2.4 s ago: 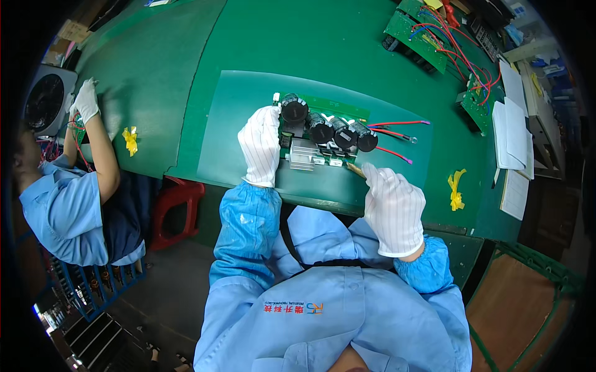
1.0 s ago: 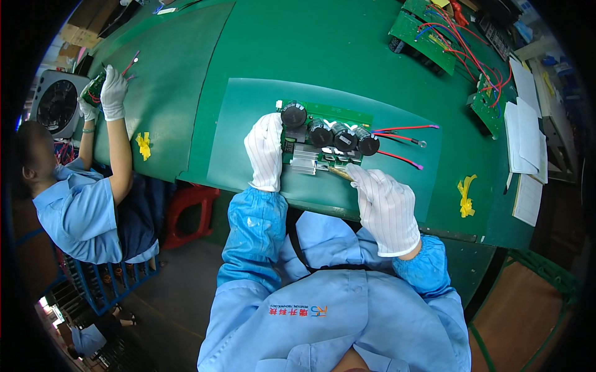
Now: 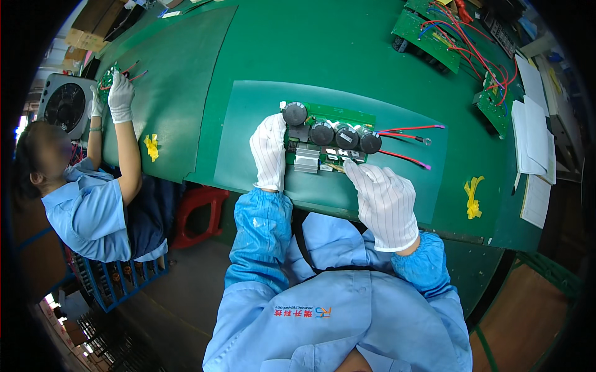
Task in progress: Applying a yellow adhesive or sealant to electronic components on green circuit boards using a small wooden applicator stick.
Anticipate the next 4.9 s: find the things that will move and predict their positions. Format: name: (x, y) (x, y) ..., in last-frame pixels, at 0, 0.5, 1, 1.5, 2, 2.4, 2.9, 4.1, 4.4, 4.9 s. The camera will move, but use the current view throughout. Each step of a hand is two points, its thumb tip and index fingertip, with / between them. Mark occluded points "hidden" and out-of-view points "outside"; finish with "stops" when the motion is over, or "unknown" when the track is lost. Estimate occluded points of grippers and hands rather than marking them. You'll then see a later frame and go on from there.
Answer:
green circuit board with capacitors and wires: (328, 139) (329, 139) (327, 138) (327, 138) (327, 139) (333, 139) (338, 140) (335, 141) (340, 136) (341, 133)
small wooden-colored stick tool with dark tip: (339, 168) (341, 170) (338, 170) (339, 172) (360, 166) (334, 67) (326, 65) (327, 66) (338, 68) (342, 66)
left hand: (279, 120)/(284, 116) (280, 120)/(284, 116) (278, 119)/(283, 117) (280, 117)/(283, 118) (279, 121)/(283, 118) (286, 124)/(288, 119) (291, 126)/(291, 119) (293, 123)/(298, 118) (301, 120)/(303, 115) (304, 120)/(302, 114)
right hand: (361, 183)/(352, 163) (368, 186)/(354, 165) (363, 186)/(351, 165) (363, 189)/(350, 167) (383, 180)/(374, 163) (354, 70)/(344, 64) (342, 67)/(334, 61) (345, 72)/(339, 62) (353, 71)/(346, 62) (354, 69)/(350, 62)

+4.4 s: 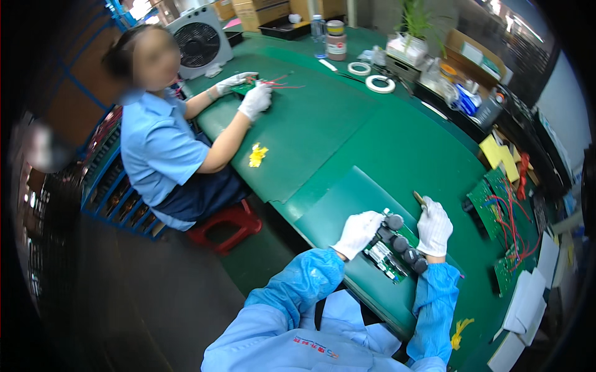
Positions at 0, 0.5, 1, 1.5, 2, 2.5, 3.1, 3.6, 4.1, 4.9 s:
small wooden-colored stick tool with dark tip: (420, 200) (423, 201) (436, 278) (406, 291) (397, 281) (401, 286) (405, 287) (400, 292) (380, 287) (379, 288)
left hand: (377, 222)/(379, 220) (377, 223)/(379, 218) (371, 220)/(375, 218) (365, 217)/(368, 213) stops
right hand: (428, 207)/(427, 199) (430, 207)/(430, 200) (435, 280)/(435, 274) (408, 297)/(414, 290) (401, 290)/(406, 282) (404, 295)/(409, 290) (408, 297)/(413, 292) (402, 298)/(407, 292) (383, 296)/(388, 288) (381, 298)/(384, 292)

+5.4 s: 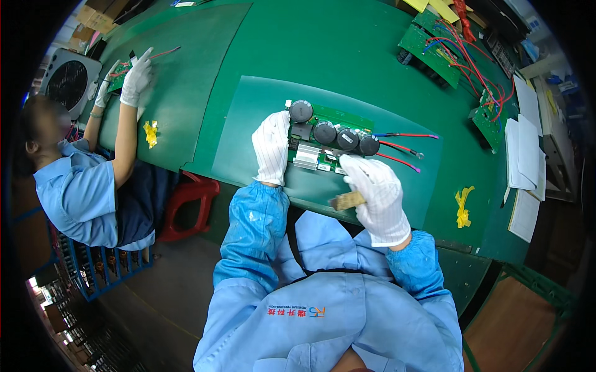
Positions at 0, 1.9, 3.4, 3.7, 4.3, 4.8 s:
green circuit board with capacitors and wires: (330, 139) (345, 153) (346, 155) (358, 140) (353, 162) (351, 162)
small wooden-colored stick tool with dark tip: (348, 200) (409, 175) (418, 171) (431, 154) (424, 199) (427, 195)
left hand: (288, 121)/(286, 113) (299, 139)/(302, 130) (293, 139)/(303, 131) (306, 118)/(317, 107) (311, 168)/(300, 139) (302, 174)/(294, 144)
right hand: (357, 189)/(346, 162) (388, 185)/(395, 164) (410, 165)/(397, 148) (421, 150)/(409, 131) (422, 188)/(407, 169) (426, 185)/(408, 167)

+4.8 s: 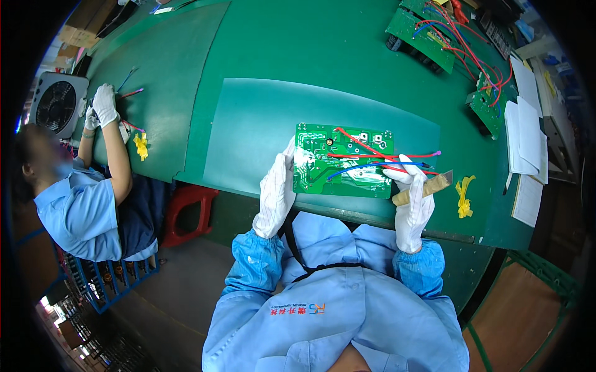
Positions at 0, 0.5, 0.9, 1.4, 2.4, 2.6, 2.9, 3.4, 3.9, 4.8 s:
green circuit board with capacitors and wires: (343, 160) (342, 161) (342, 162) (342, 162) (347, 169) (339, 165) (225, 105) (209, 95) stops
green circuit board with capacitors and wires: (486, 107) (486, 107) (486, 107) (486, 107) (486, 107) (486, 107) (486, 107) (485, 101) (403, 161) (341, 180)
small wooden-colored stick tool with dark tip: (425, 189) (435, 190) (425, 210) (427, 207) (383, 134) (418, 126) (494, 145) (494, 137) (409, 209) (440, 171)
left hand: (294, 174)/(282, 145) (263, 150)/(295, 136) (276, 149)/(299, 133) (301, 133)/(313, 128) (303, 147)/(317, 140) (286, 143)/(299, 134) (194, 131)/(201, 119) (198, 152)/(201, 133) (336, 166)/(341, 144) (385, 206)/(393, 163)
right hand: (423, 178)/(403, 160) (429, 179)/(432, 160) (417, 198)/(419, 175) (416, 196)/(422, 174) (399, 139)/(390, 121) (423, 136)/(420, 116) (476, 137)/(471, 131) (496, 125)/(487, 122) (419, 192)/(396, 178) (446, 174)/(439, 150)

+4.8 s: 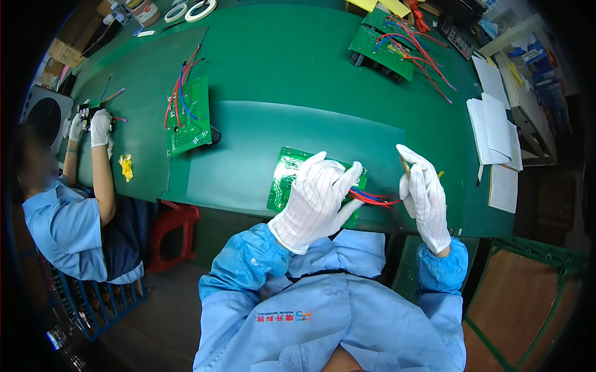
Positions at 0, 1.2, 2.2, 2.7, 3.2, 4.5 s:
green circuit board with capacitors and wires: (315, 186) (327, 186) (326, 186) (325, 186) (336, 186) (347, 156)
small wooden-colored stick tool with dark tip: (406, 168) (355, 202) (354, 203) (408, 163) hidden (397, 201)
piece of yellow tape: hidden (333, 194) (333, 195) (386, 148) (434, 189) hidden
left hand: (359, 208)/(361, 166) (338, 229)/(356, 225) (340, 230)/(354, 225) (340, 230)/(352, 224) (362, 226)/(384, 215) (371, 162)/(370, 138)
right hand: (412, 170)/(403, 150) (371, 221)/(359, 198) (372, 220)/(356, 198) (410, 184)/(404, 159) (434, 210)/(437, 195) (388, 202)/(396, 181)

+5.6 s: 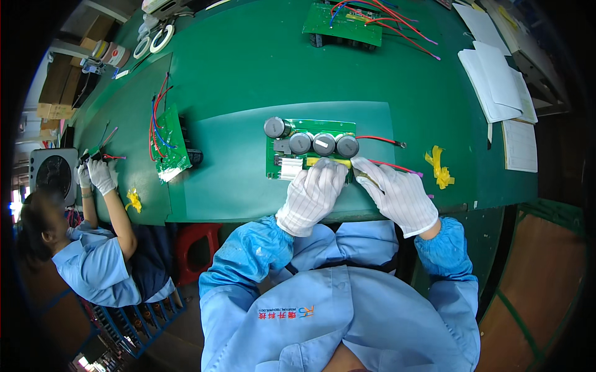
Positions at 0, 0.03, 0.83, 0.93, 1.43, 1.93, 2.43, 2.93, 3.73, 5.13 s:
small wooden-colored stick tool with dark tip: (363, 175) (363, 175) (355, 164) (361, 165) (378, 158) (394, 151) (381, 153) (336, 168) (356, 195) (337, 178)
strip of yellow tape: (328, 163) (328, 163) (325, 161) (324, 162) (443, 166) hidden hidden hidden hidden hidden
left hand: (335, 178)/(341, 163) (336, 179)/(341, 164) (336, 180)/(346, 168) (337, 180)/(348, 168) (302, 160)/(286, 136) (250, 131)/(261, 115) (261, 141)/(266, 119) (265, 149)/(277, 133) (265, 157)/(270, 135) (273, 157)/(272, 134)
right hand: (363, 183)/(361, 161) (362, 184)/(360, 161) (371, 177)/(348, 156) (371, 176)/(347, 156) (453, 184)/(455, 167) (378, 161)/(372, 142) (367, 149)/(367, 144) (339, 173)/(321, 150) (355, 203)/(354, 185) (348, 193)/(341, 180)

